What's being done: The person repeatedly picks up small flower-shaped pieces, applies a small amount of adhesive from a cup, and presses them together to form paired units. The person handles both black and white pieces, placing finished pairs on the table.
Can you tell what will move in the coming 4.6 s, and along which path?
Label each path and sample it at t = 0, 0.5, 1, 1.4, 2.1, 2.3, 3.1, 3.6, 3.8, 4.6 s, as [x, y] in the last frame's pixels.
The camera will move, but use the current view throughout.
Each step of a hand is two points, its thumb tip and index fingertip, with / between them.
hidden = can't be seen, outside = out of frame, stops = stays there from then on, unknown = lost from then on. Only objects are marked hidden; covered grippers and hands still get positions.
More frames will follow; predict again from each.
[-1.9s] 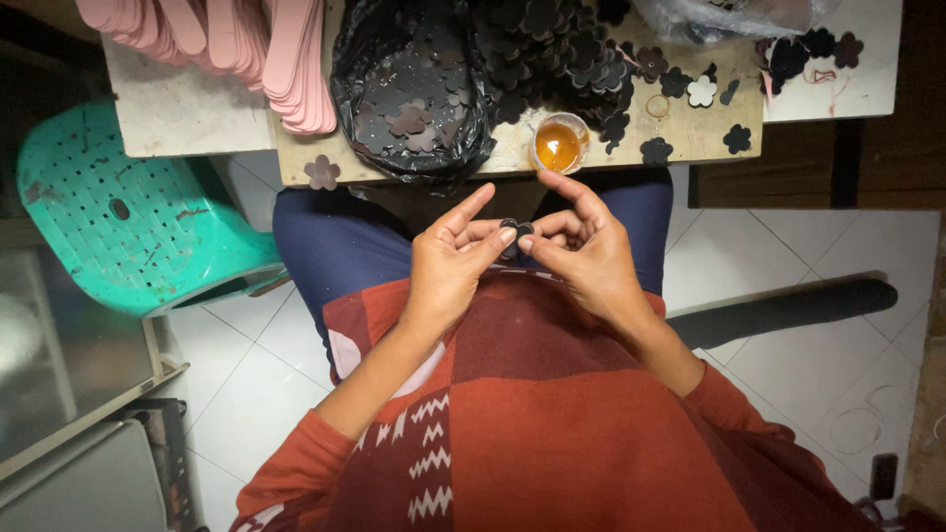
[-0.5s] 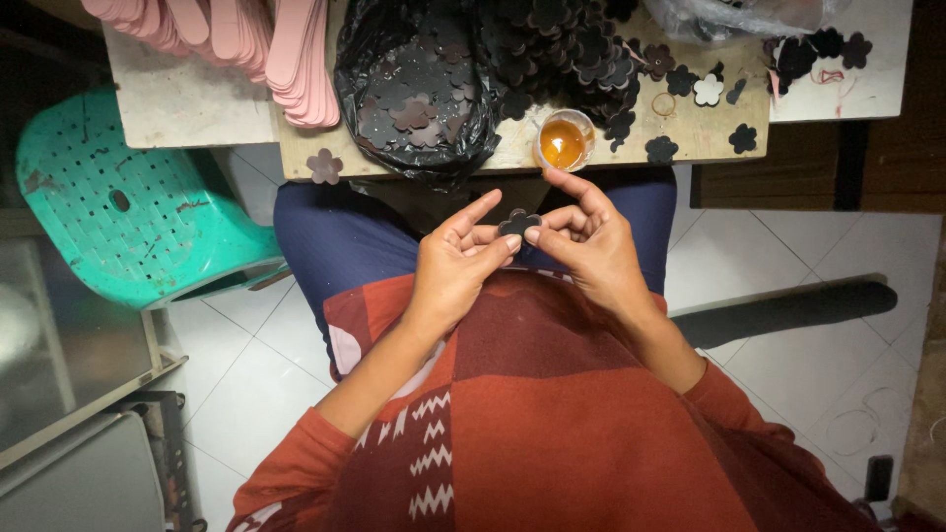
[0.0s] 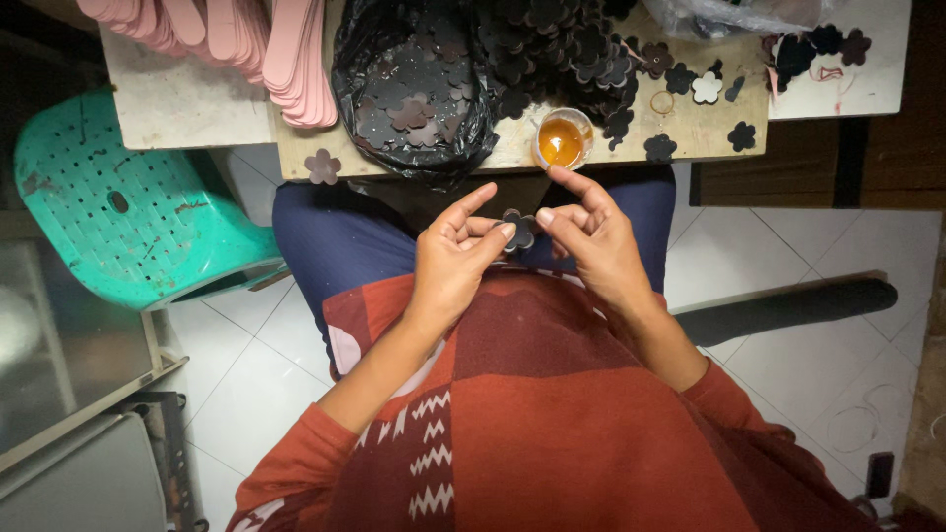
black flower pair: [517, 231] [521, 227] [521, 224] [525, 230] [526, 224] [571, 133] hidden hidden hidden hidden
white flower piece with black back: [707, 89] [707, 89] [707, 89] [707, 89] [707, 89] [707, 89] [707, 89] [710, 91] [712, 95] [630, 181]
left hand: [507, 230]/[492, 189] [513, 234]/[502, 189] [520, 241]/[493, 184] [523, 246]/[498, 188] [510, 226]/[500, 186] [499, 221]/[493, 187] [485, 222]/[495, 218] [506, 232]/[512, 220] [500, 235]/[506, 223] [566, 226]/[569, 198]
right hand: [542, 219]/[552, 173] [535, 232]/[544, 177] [539, 224]/[551, 170] [541, 225]/[551, 173] [543, 224]/[559, 164] [577, 134]/[620, 68] [638, 78]/[702, 7] [708, 95]/[755, 37] [707, 95]/[764, 37] [673, 180]/[689, 126]

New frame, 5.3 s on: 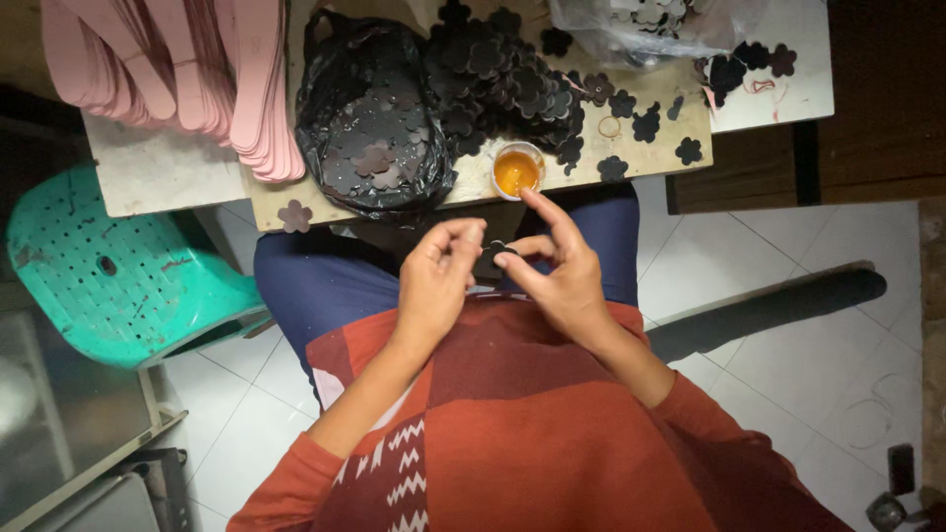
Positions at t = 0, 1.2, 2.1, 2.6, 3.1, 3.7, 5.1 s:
white flower piece with black back: [491, 259] [463, 247] [466, 243] [468, 240] [479, 242] stops
left hand: [472, 236]/[481, 229] [455, 249]/[458, 226] [454, 243]/[456, 219] [454, 242]/[451, 210] [461, 247]/[459, 210] [465, 249]/[458, 210] [391, 188]/[392, 186]
right hand: [504, 261]/[530, 193] [498, 203]/[524, 176] [509, 221]/[536, 194] [523, 254]/[544, 237] [499, 261]/[484, 246] [502, 269]/[488, 255] [502, 248]/[503, 206]

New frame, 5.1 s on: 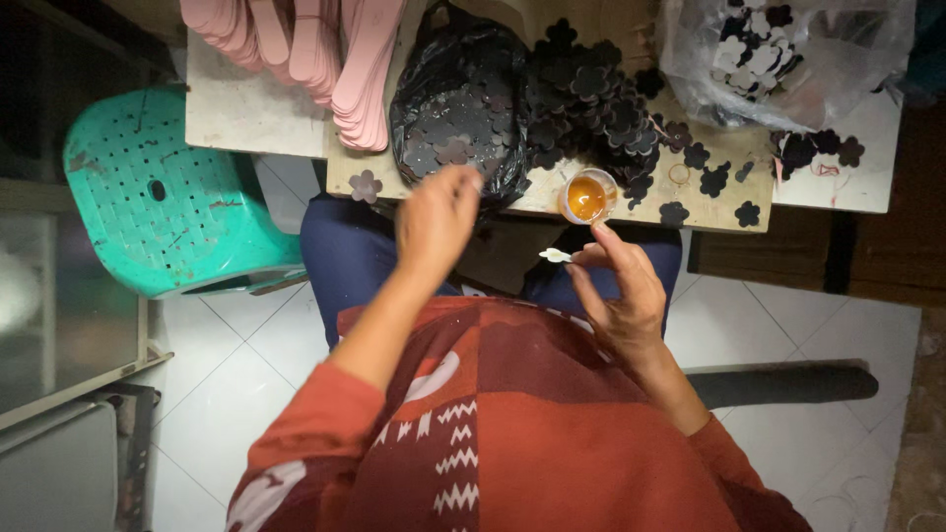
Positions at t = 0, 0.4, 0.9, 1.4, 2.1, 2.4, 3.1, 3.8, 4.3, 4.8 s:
white flower piece with black back: [556, 256] [560, 260] [553, 259] [552, 262] [549, 270] [542, 279] [534, 293] [534, 294] [528, 275] [534, 265]
dark brown flower piece: hidden hidden [439, 128] [495, 217] [525, 268] [525, 276] [531, 291] [533, 292] [527, 272] [535, 262]
left hand: [472, 183]/[471, 182] [456, 162]/[446, 126] [421, 128]/[422, 107] [492, 208]/[495, 203] [510, 262]/[530, 242] [507, 257]/[532, 245] [515, 263]/[537, 259] [526, 274]/[517, 239] [522, 274]/[506, 221] [528, 271]/[515, 219]
right hand: [574, 264]/[597, 224] [578, 270]/[604, 225] [569, 267]/[592, 221] [572, 272]/[603, 214] [571, 274]/[584, 224] [565, 280]/[578, 225] [553, 289]/[565, 231] [551, 289]/[564, 229] [623, 254]/[722, 211] [545, 277]/[587, 216]

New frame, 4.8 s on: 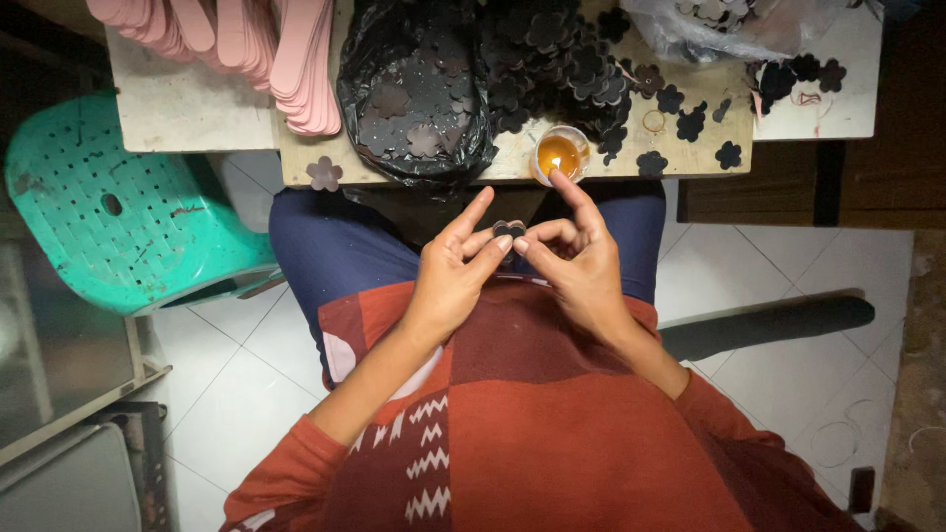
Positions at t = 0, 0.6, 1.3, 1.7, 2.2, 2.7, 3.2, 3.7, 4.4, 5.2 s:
white flower piece with black back: [510, 233] [515, 237] [517, 235] [511, 238] [514, 245] [528, 153] hidden hidden hidden hidden
dark brown flower piece: [510, 231] [515, 235] [517, 235] [511, 238] [514, 245] [528, 153] hidden hidden hidden hidden
black flower piece: [650, 164] [650, 164] [650, 164] [650, 164] [650, 164] [650, 164] [650, 164] [650, 164] [673, 158] [686, 150]
left hand: [504, 240]/[486, 189] [506, 243]/[478, 186] [514, 256]/[482, 193] [507, 251]/[483, 194] [516, 256]/[497, 199] [516, 153]/[500, 112] [541, 35]/outside [514, 81]/[484, 27] [473, 165]/[455, 122] [511, 198]/[501, 159]
right hand: [522, 245]/[558, 176] [529, 240]/[555, 177] [533, 236]/[556, 179] [527, 242]/[556, 178] [531, 240]/[553, 182] [578, 223]/[602, 178] [601, 222]/[626, 182] [633, 197]/[685, 150] [674, 155]/[749, 105] [681, 143]/[748, 86]

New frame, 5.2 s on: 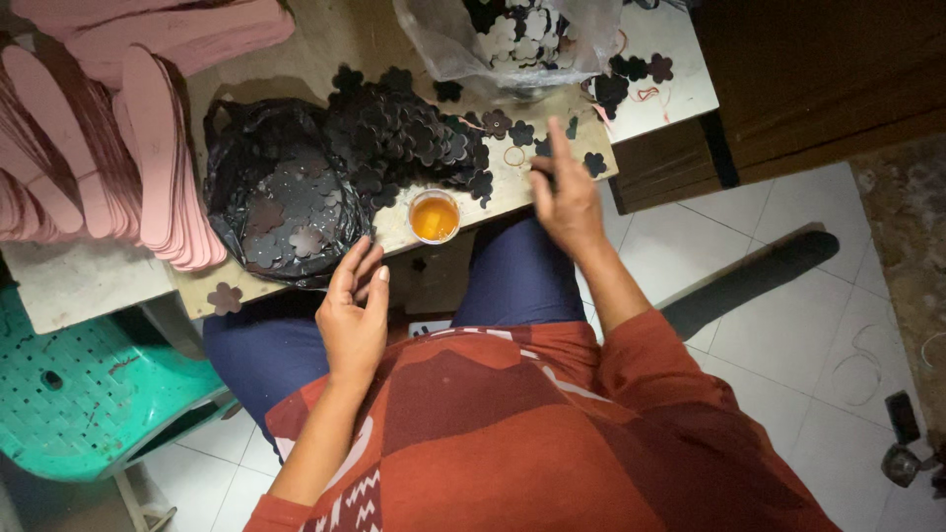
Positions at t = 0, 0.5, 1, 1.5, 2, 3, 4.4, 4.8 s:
dark brown flower piece: [497, 124] [497, 124] [550, 135] [559, 112] stops
handful of white and black flower pieces: hidden hidden hidden hidden outside [536, 146] [558, 148] [547, 143]
left hand: [383, 271]/[364, 238] [371, 279]/[351, 247] [364, 261]/[348, 230] [523, 20]/outside [486, 10]/outside [539, 158]/[544, 125] [532, 166]/[545, 119] [548, 246]/[548, 234]
right hand: [530, 171]/[557, 110] [517, 149]/[546, 88] [543, 160]/[563, 104] [506, 212]/[548, 168] [501, 212]/[532, 166] [553, 195]/[611, 161] [618, 104]/[640, 32] [577, 171]/[619, 119]

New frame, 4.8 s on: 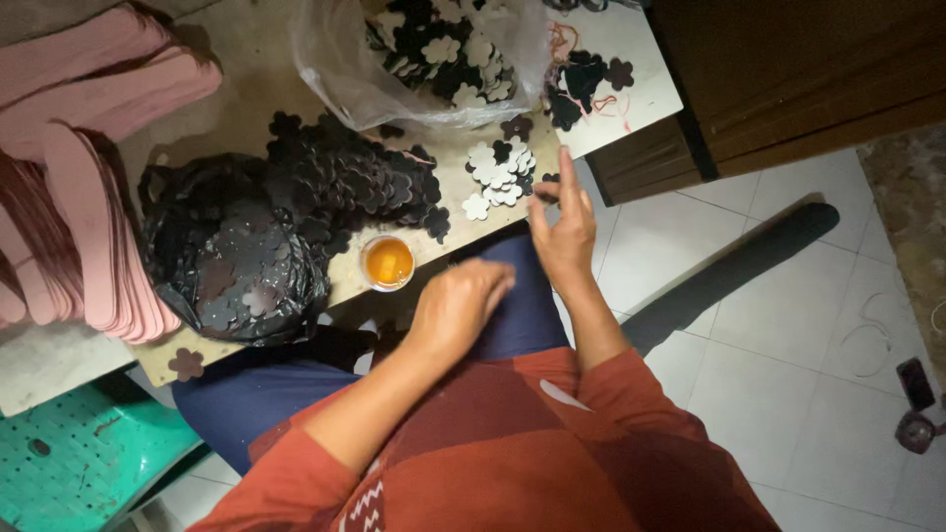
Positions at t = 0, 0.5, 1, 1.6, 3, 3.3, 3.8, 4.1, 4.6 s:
white flower piece with black back: [476, 207] [468, 210] [427, 305] [362, 374] [341, 366] [338, 363] [334, 358] [331, 352] [326, 368]
left hand: [505, 286]/[505, 271] [418, 383]/[415, 352] [414, 361]/[422, 348] [355, 364]/[361, 345] [333, 365]/[319, 330] [334, 362]/[318, 326] [326, 358]/[308, 322] [324, 356]/[307, 320] [322, 376]/[302, 325]
right hand: [532, 198]/[567, 144] [473, 223]/[473, 157] [460, 304]/[462, 260] [388, 367]/[393, 287] [369, 307]/[375, 272] [359, 308]/[366, 268] [374, 320]/[392, 290] [377, 333]/[400, 315] [346, 383]/[321, 378]

